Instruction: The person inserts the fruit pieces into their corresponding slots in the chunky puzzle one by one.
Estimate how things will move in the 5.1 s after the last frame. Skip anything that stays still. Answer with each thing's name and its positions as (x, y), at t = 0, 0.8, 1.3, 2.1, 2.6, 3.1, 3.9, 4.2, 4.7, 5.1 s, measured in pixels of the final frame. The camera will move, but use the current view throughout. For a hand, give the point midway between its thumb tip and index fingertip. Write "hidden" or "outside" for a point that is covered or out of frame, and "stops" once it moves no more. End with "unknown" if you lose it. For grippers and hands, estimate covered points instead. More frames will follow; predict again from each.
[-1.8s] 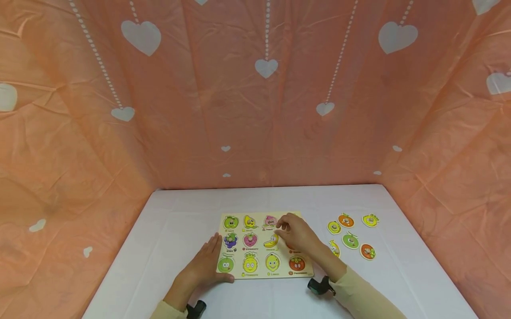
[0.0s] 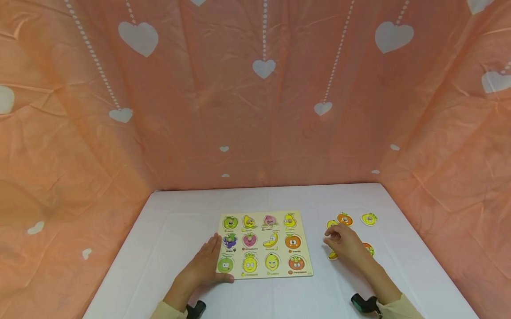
yellow banana puzzle piece: (333, 253) (333, 253) (335, 251) (332, 245) (324, 241) (313, 239) (294, 238) (288, 238) (280, 239) (275, 240)
right hand: (322, 240) (330, 250) (333, 253) (331, 246) (323, 242) (312, 240) (292, 238) (286, 239) (279, 240) (275, 241)

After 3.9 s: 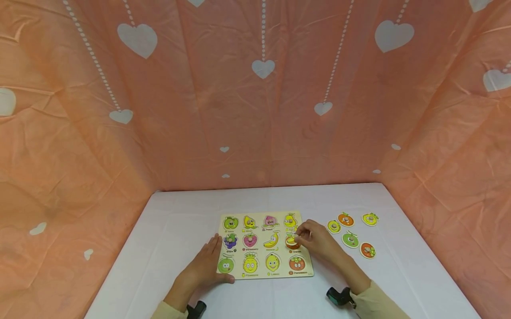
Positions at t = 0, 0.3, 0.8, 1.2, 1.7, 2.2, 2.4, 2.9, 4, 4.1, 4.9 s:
yellow banana puzzle piece: (294, 238) (288, 239) (280, 240) (275, 241) stops
right hand: (293, 239) (287, 239) (279, 241) (275, 242) (272, 243) (270, 243) (270, 243) (270, 244) (279, 243) (280, 242) (298, 234)

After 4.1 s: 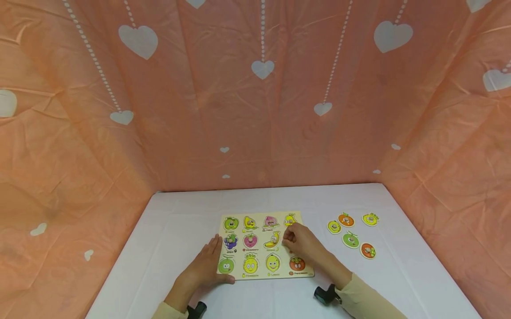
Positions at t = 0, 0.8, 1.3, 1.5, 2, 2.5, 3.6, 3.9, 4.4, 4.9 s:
orange fruit puzzle piece: (346, 220) (346, 220) (346, 220) (346, 220) (346, 220) (346, 220) (346, 220) (345, 220) (341, 217) (334, 216)
right hand: (281, 243) (298, 234) (315, 227) (322, 224) (334, 219) (341, 220) (344, 222) (344, 222) (341, 219) (333, 218)

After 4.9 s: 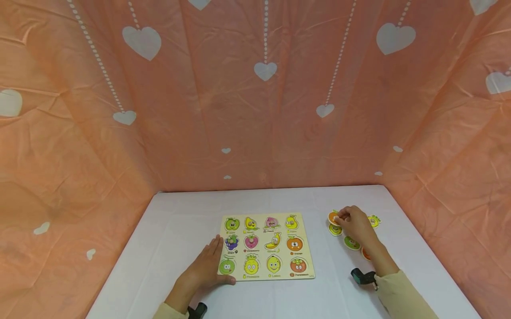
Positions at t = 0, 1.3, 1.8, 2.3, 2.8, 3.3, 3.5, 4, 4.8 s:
orange fruit puzzle piece: (335, 218) (315, 229) (306, 235) (298, 240) (295, 242) stops
right hand: (334, 220) (313, 230) (304, 236) (296, 241) (292, 243) (291, 244) (291, 245) (292, 245) (316, 238)

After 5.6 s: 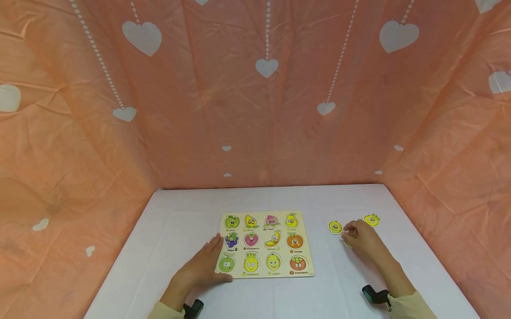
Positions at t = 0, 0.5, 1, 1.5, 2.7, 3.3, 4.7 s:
green watermelon puzzle piece: (352, 240) (352, 240) (352, 241) (351, 240) (326, 234) (311, 234) (274, 240)
right hand: (340, 236) (347, 239) (350, 241) (350, 241) (325, 235) (310, 234) (272, 241)

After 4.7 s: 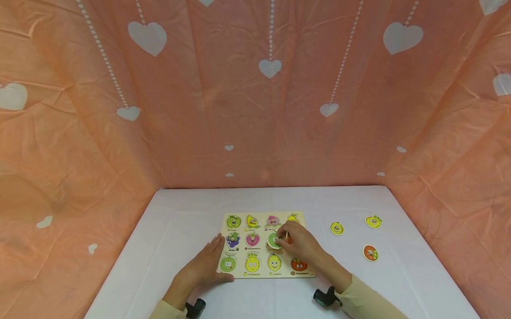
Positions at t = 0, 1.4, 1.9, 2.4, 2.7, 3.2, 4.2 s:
green watermelon puzzle piece: (275, 240) (244, 254) (234, 259) (229, 262) stops
right hand: (273, 241) (242, 255) (234, 259) (227, 261) stops

